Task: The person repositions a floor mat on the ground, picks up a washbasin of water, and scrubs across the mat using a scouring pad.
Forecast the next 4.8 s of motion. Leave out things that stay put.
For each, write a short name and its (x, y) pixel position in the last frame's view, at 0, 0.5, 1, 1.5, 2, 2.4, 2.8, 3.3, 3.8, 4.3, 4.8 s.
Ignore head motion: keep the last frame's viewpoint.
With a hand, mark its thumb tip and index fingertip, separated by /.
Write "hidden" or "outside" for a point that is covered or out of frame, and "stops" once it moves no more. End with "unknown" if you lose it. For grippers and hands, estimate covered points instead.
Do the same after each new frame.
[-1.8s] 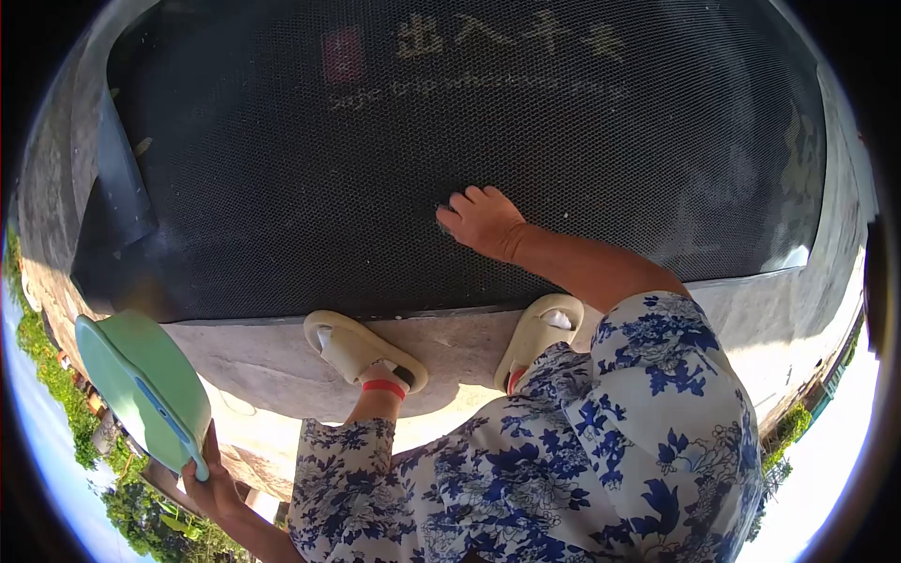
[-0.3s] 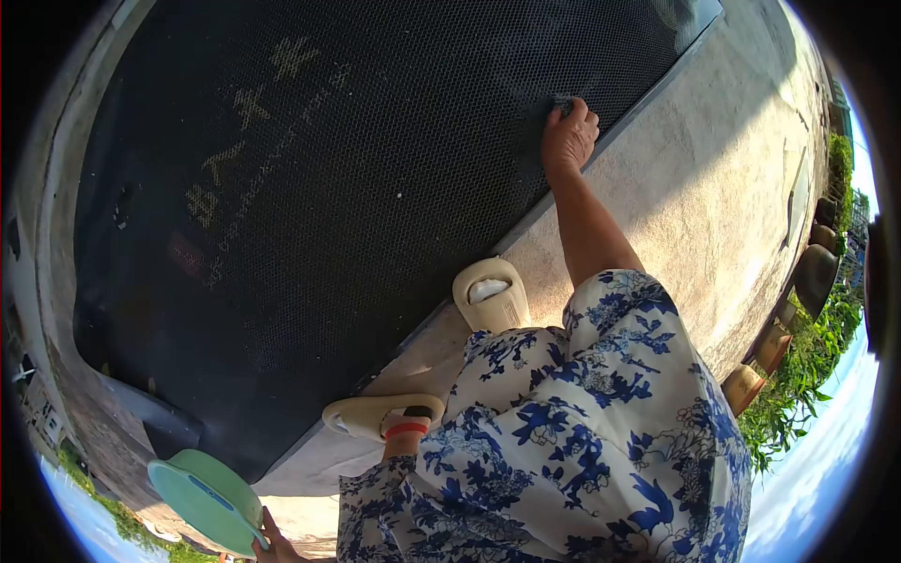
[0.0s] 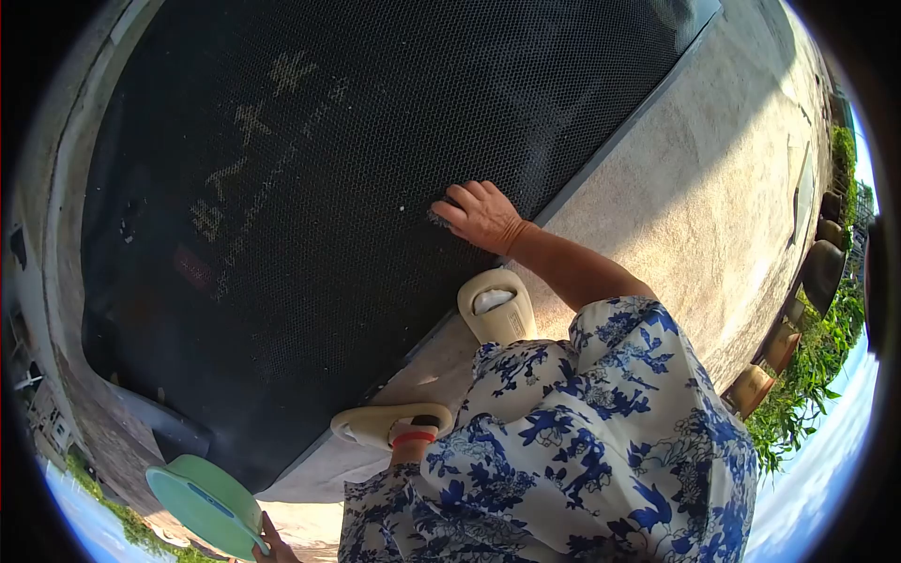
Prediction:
green plastic washbasin: (207, 505) (206, 496) (206, 486) (232, 518) (255, 533) (258, 533) (268, 535) stops
gray steel scouring pad: (438, 217) (410, 197) (380, 177) (321, 159) (222, 188) (260, 334) (304, 358) (308, 385) (370, 359) (344, 389) (295, 389)

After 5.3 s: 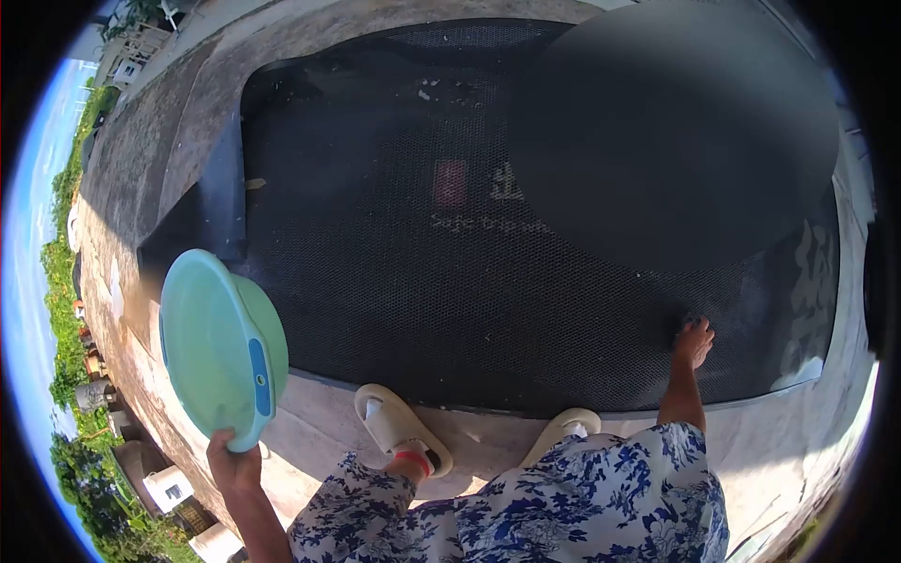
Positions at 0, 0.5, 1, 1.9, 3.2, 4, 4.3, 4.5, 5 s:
green plastic washbasin: (222, 346) (246, 285) (227, 296) (229, 320) (209, 350) (207, 368) (207, 376) (206, 376) (203, 366)
gray steel scouring pad: (687, 325) (573, 317) (707, 366) (639, 262) (534, 263) (511, 159) (425, 322) (451, 225) (493, 342)
left hand: (232, 432)/(225, 403) (237, 378)/(235, 348) (229, 384)/(223, 370) (227, 391)/(230, 368) (210, 421)/(214, 404) (219, 437)/(214, 418) (219, 446)/(217, 425) stops
right hand: (688, 323)/(701, 316) (573, 329)/(575, 311) (718, 360)/(718, 371) (636, 271)/(647, 261) (540, 265)/(537, 252) (509, 172)/(511, 161) (434, 306)/(430, 302) (458, 226)/(453, 214) (503, 344)/(490, 337)

